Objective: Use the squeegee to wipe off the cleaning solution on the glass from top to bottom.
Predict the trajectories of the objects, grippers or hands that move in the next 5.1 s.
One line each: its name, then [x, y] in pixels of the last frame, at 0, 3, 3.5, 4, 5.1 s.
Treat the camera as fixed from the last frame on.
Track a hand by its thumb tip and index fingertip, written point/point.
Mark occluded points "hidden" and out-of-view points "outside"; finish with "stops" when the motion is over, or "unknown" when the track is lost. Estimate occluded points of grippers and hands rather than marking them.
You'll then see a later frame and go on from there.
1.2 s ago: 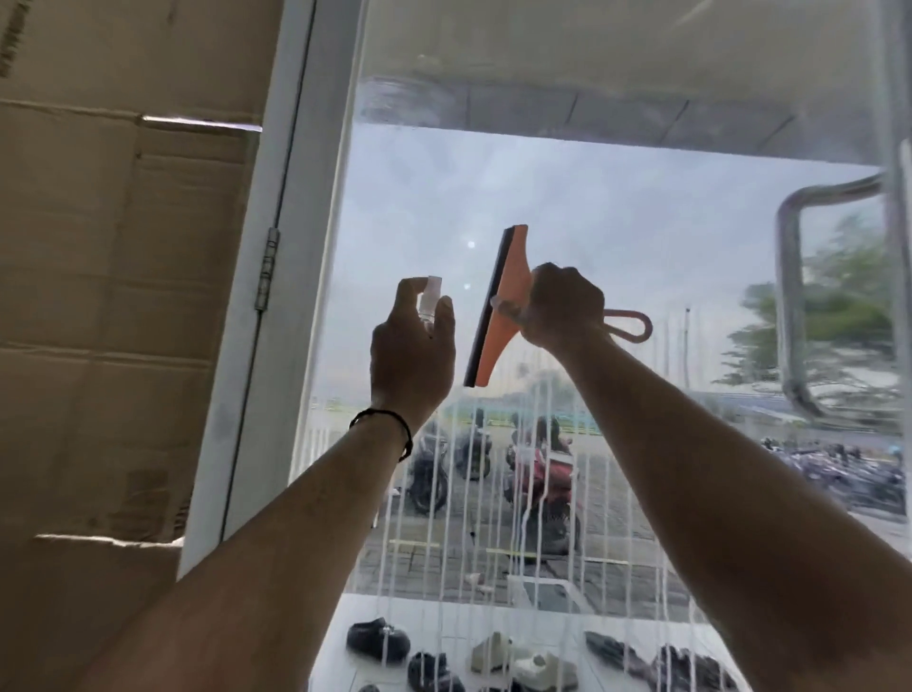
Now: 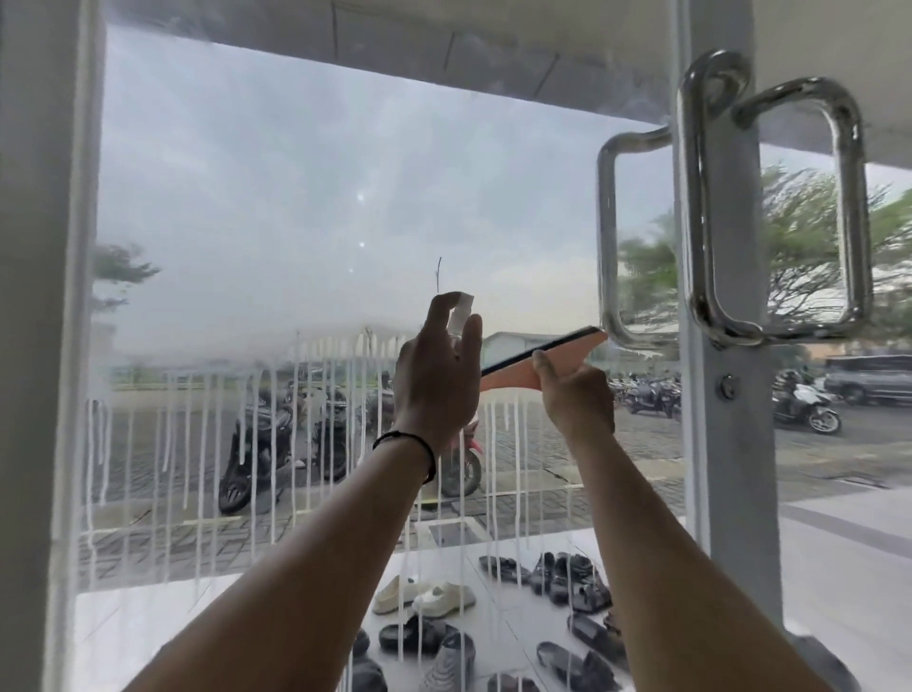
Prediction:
orange squeegee: [549, 364] [673, 276] [636, 276] [598, 275] [682, 410]
small clear spray bottle: [457, 321] [529, 241] [491, 241] [513, 252] [595, 355]
left hand: [471, 317]/[464, 302] [536, 241]/[535, 213] [497, 241]/[496, 213] [522, 252]/[517, 223] [607, 360]/[610, 334]
right hand: [544, 350]/[563, 385] [664, 263]/[653, 259] unknown

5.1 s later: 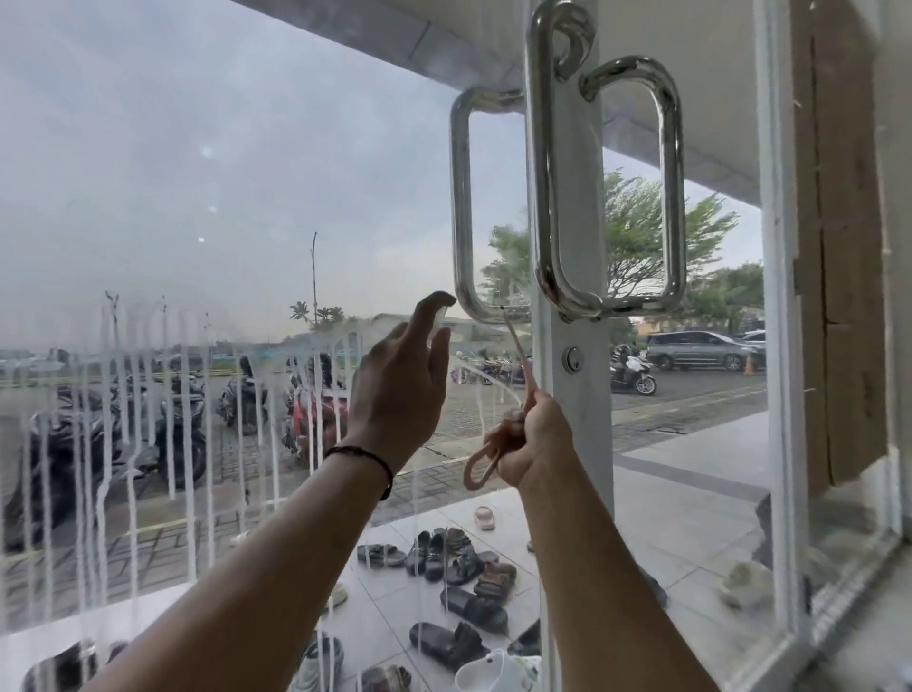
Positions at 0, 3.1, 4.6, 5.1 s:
orange squeegee: [529, 385] [498, 355] [556, 403] [495, 348]
small clear spray bottle: [435, 327] [393, 320] [515, 370] [442, 330]
left hand: [447, 333]/[451, 302] [397, 323]/[399, 285] [529, 365]/[534, 344] [452, 330]/[457, 300]
right hand: [526, 392]/[511, 401] [493, 363]/[472, 383] [547, 414]/[553, 427] [501, 356]/[472, 378]

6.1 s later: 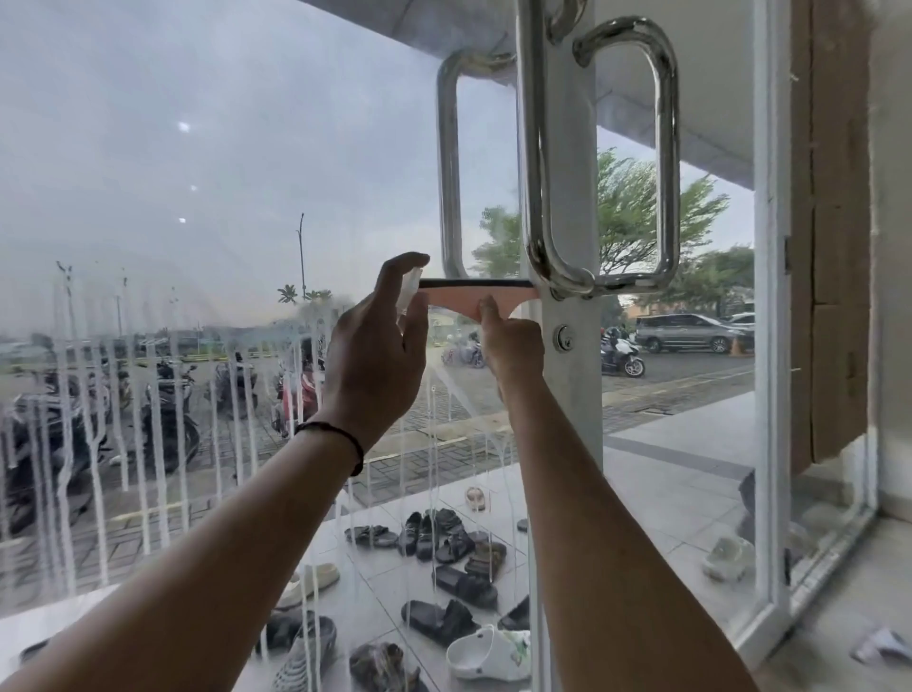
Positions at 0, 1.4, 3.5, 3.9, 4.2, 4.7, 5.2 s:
orange squeegee: [480, 301] [537, 411] hidden hidden hidden [287, 344] [230, 319]
small clear spray bottle: [408, 294] [410, 356] [80, 360] outside outside outside outside
left hand: [418, 294]/[420, 260] [421, 359]/[425, 320] [97, 362]/[112, 310] outside/[15, 293] outside outside/[17, 309] outside/[4, 333]
right hand: [489, 293]/[490, 338] [528, 424]/[528, 426] unknown

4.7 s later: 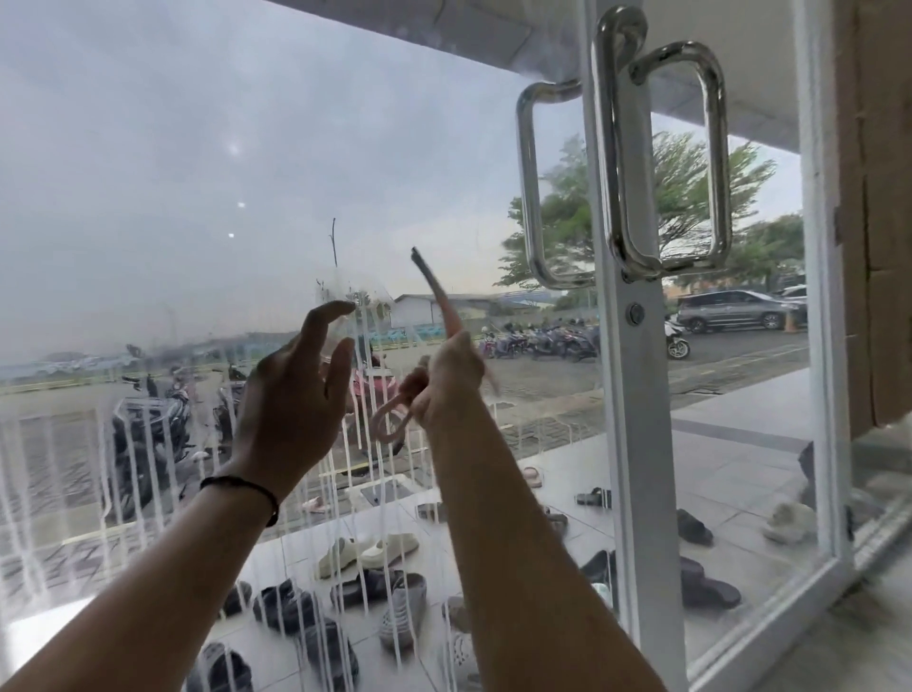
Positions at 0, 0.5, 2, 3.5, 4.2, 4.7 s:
orange squeegee: [453, 324] [410, 309] [400, 352] [175, 328] [277, 350] [102, 403]
small clear spray bottle: [335, 340] [324, 351] [227, 381] outside [109, 478] outside
left hand: [348, 342]/[348, 306] [338, 355]/[336, 321] [228, 374]/[223, 352] outside [120, 466]/[115, 443] outside
right hand: [460, 331]/[431, 354] [405, 313]/[394, 360] [399, 341]/[401, 389] [147, 333]/[195, 337] [260, 361]/[301, 348] [77, 414]/[130, 404]

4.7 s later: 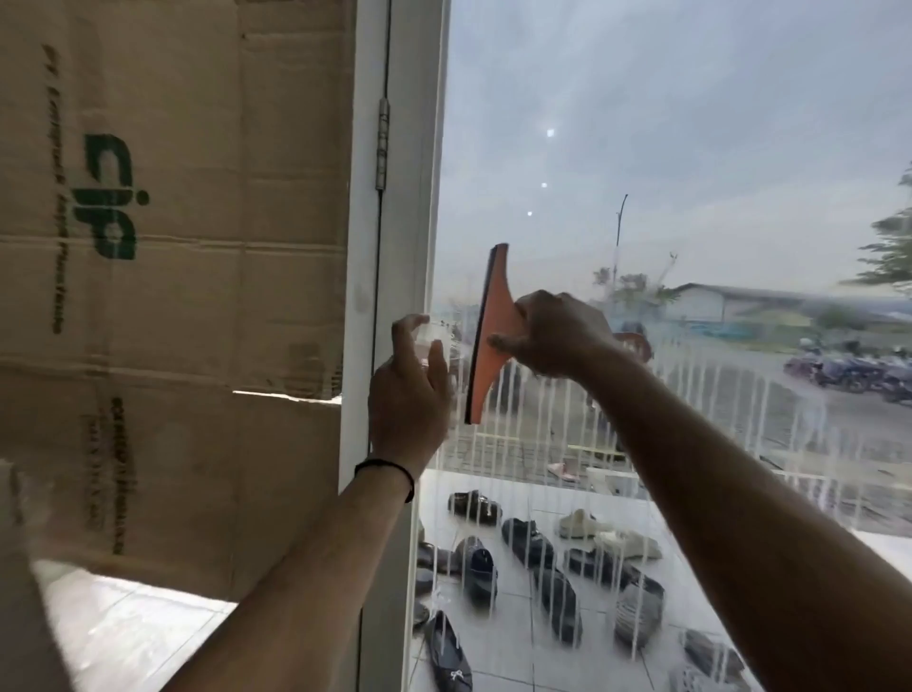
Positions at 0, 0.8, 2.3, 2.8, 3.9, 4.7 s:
orange squeegee: [497, 332] [443, 326] [782, 405] [802, 444] [548, 392] [613, 408]
small clear spray bottle: [425, 347] [404, 320] [659, 382] [661, 410] [432, 456] [538, 481]
left hand: [433, 340]/[422, 319] [413, 309]/[406, 312] [664, 380]/[657, 367] [669, 410]/[666, 368] [440, 452]/[433, 428] [542, 481]/[542, 458]
right hand: [486, 336]/[510, 337] [425, 326]/[464, 320] [783, 398]/[812, 428] [801, 429]/[839, 459] [532, 399]/[566, 397] [603, 417]/[626, 401]

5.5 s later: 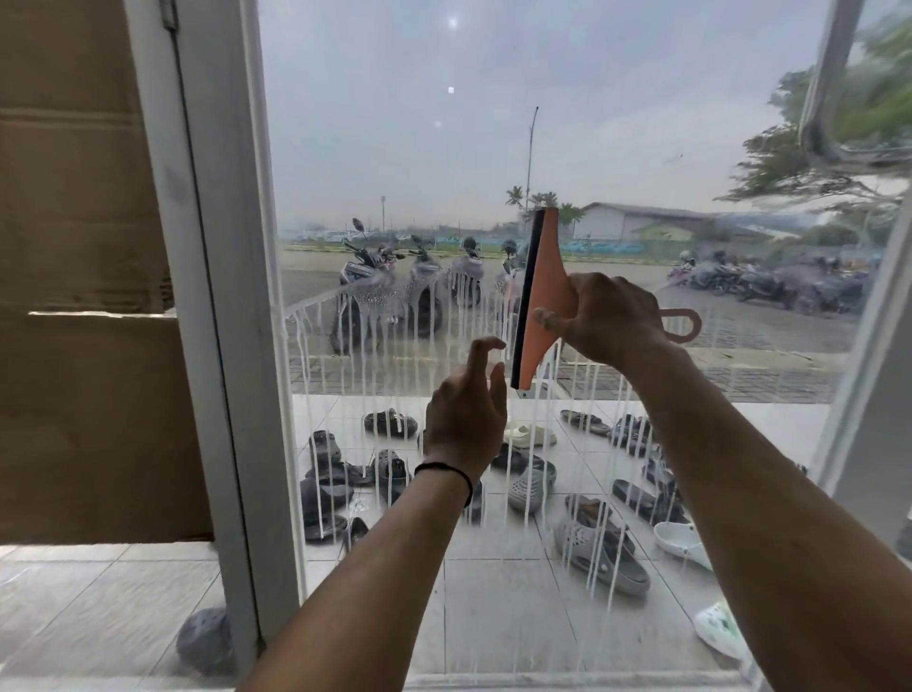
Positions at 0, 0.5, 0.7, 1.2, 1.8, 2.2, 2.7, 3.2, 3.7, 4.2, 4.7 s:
orange squeegee: [544, 298] [496, 285] [459, 288] [379, 316] [299, 344] [299, 342] [379, 304] [512, 292] [658, 370] [689, 363] [686, 356]
small clear spray bottle: [493, 368] [411, 348] [370, 351] [288, 406] [233, 393] [247, 386] [330, 350] [448, 320] [583, 350] [665, 337] [676, 327]
left hand: [498, 362]/[497, 343] [415, 341]/[412, 320] [373, 349]/[370, 326] [293, 394]/[291, 379] [242, 384]/[235, 371] [253, 372]/[245, 362] [343, 340]/[325, 327] [463, 315]/[447, 301] [597, 349]/[582, 331] [674, 343]/[661, 310] [685, 327]/[683, 292]
right hand: [536, 309]/[558, 294] [483, 298]/[507, 279] [443, 304]/[468, 287] [367, 332]/[394, 319] [283, 357]/[312, 343] [278, 350]/[315, 345] [360, 309]/[397, 306] [497, 300]/[536, 302] [641, 361]/[670, 386] [670, 365]/[690, 379] [662, 367]/[676, 377]

